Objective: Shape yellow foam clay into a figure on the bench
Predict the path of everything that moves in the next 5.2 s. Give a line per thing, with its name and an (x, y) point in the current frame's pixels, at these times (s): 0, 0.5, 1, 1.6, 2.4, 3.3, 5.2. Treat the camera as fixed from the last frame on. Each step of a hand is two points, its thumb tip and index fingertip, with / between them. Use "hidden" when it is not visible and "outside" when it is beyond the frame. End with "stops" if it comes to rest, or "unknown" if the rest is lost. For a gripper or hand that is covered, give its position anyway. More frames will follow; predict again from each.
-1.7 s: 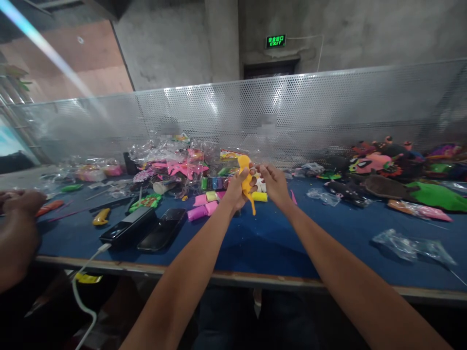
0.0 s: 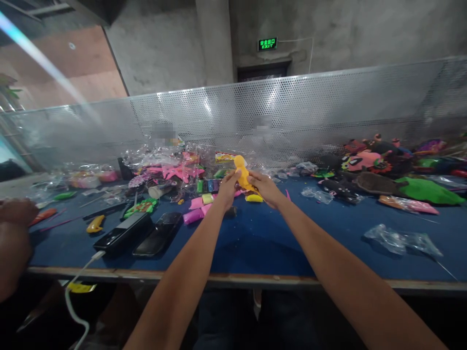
yellow foam clay figure: (243, 174) (243, 174) (235, 174) (238, 177) (238, 174) (236, 177) (235, 189)
left hand: (243, 169)/(244, 172) (247, 171)/(249, 172) (238, 167)/(236, 170) (245, 170)/(242, 172) (237, 165)/(239, 165) (230, 163)/(234, 163) (240, 169)/(239, 176)
right hand: (244, 177)/(238, 175) (242, 180)/(239, 177) (240, 181)/(243, 172) (242, 178)/(242, 171) (239, 181)/(241, 170) (236, 183)/(234, 181) (243, 180)/(241, 183)

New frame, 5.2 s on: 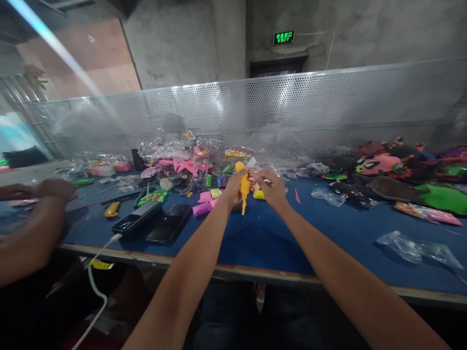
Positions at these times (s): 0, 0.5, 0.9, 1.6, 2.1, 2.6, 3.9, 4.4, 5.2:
yellow foam clay figure: (244, 185) (245, 182) (237, 184) (235, 180) (235, 178) (234, 180) (237, 186) (238, 186) (234, 184)
left hand: (250, 165)/(249, 172) (247, 169)/(248, 170) (238, 165)/(237, 171) (231, 164)/(235, 170) (229, 160)/(238, 167) (222, 161)/(235, 173) (231, 161)/(233, 168) (237, 161)/(240, 169) (228, 160)/(230, 167)
right hand: (254, 176)/(250, 179) (268, 170)/(265, 174) (261, 177)/(259, 179) (260, 175)/(256, 181) (254, 180)/(254, 184) (242, 198)/(243, 183) (242, 199)/(240, 188) (240, 194)/(243, 194) (243, 194)/(244, 194)

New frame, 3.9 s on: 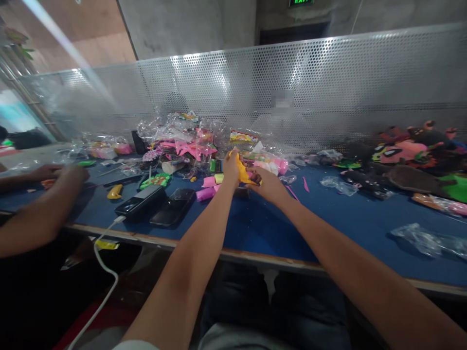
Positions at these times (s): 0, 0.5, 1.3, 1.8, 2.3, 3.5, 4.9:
left hand: (237, 143)/(238, 152) (244, 144)/(246, 153) (233, 143)/(236, 151) (224, 148)/(225, 156) (230, 147)/(231, 156) (239, 147)/(237, 153) (227, 153)/(230, 155)
right hand: (247, 185)/(245, 173) (246, 180)/(248, 180) (248, 180)/(250, 180) (255, 169)/(255, 170) (255, 167)/(255, 170) (277, 157)/(281, 156) (256, 178)/(255, 178)

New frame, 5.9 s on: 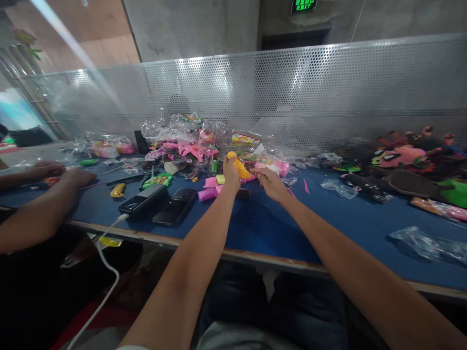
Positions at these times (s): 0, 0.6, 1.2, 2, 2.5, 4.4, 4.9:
yellow foam clay figure: (240, 168) (244, 168) (242, 166) (245, 164) (244, 163) (250, 168) (250, 167)
left hand: (235, 155)/(234, 156) (244, 152)/(243, 157) (238, 148)/(238, 156) (246, 148)/(244, 155) (242, 146)/(242, 153) (248, 147)/(252, 161) (256, 155)/(254, 153)
right hand: (256, 174)/(249, 173) (250, 177)/(251, 176) (252, 173)/(250, 174) (248, 179)/(246, 181) (248, 180)/(246, 178) (245, 182)/(250, 186) (247, 176)/(249, 177)

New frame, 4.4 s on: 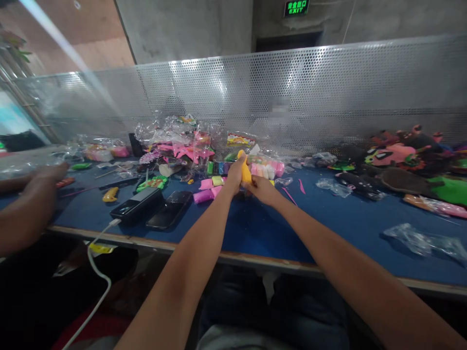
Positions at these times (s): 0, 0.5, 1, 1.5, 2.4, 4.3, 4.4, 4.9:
yellow foam clay figure: (245, 170) (245, 169) (258, 169) (263, 173) (264, 173) (249, 176) (251, 177) (253, 181)
left hand: (242, 149)/(247, 163) (250, 157)/(249, 155) (261, 166)/(259, 166) (260, 161)/(263, 166) (255, 164)/(261, 168) (246, 156)/(258, 164) (249, 157)/(259, 164) (259, 162)/(262, 166)
right hand: (240, 184)/(245, 188) (243, 178)/(245, 179) (250, 170)/(257, 172) (269, 157)/(261, 172) (270, 157)/(263, 174) (256, 166)/(254, 161) stops

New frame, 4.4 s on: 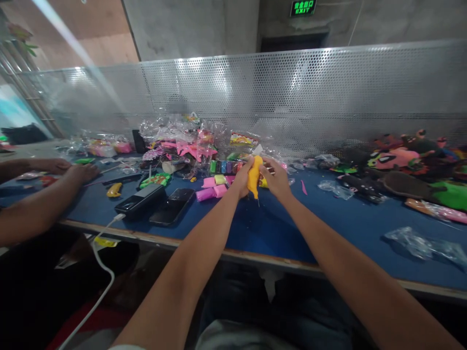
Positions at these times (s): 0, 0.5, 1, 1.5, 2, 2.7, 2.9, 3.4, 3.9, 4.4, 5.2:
yellow foam clay figure: (254, 176) (256, 180) (256, 181) (257, 182) (260, 176) (263, 169) (264, 169) (263, 178) (263, 177) (269, 170) (268, 162)
left hand: (253, 156)/(263, 163) (262, 161)/(265, 165) (258, 161)/(267, 167) (266, 165)/(267, 170) (270, 169)/(263, 167) (269, 176)/(263, 167) (264, 175)/(263, 167) (263, 167)/(263, 167) (265, 170)/(264, 167) (268, 178)/(270, 166) (268, 171)/(267, 177)
right hand: (260, 166)/(258, 160) (260, 167)/(260, 160) (259, 168)/(259, 163) (262, 166)/(261, 168) (268, 167)/(265, 161) (267, 170)/(265, 162) (267, 169)/(266, 163) (264, 166)/(267, 163) (266, 165)/(268, 163) (268, 162)/(269, 166) (282, 156)/(278, 165)

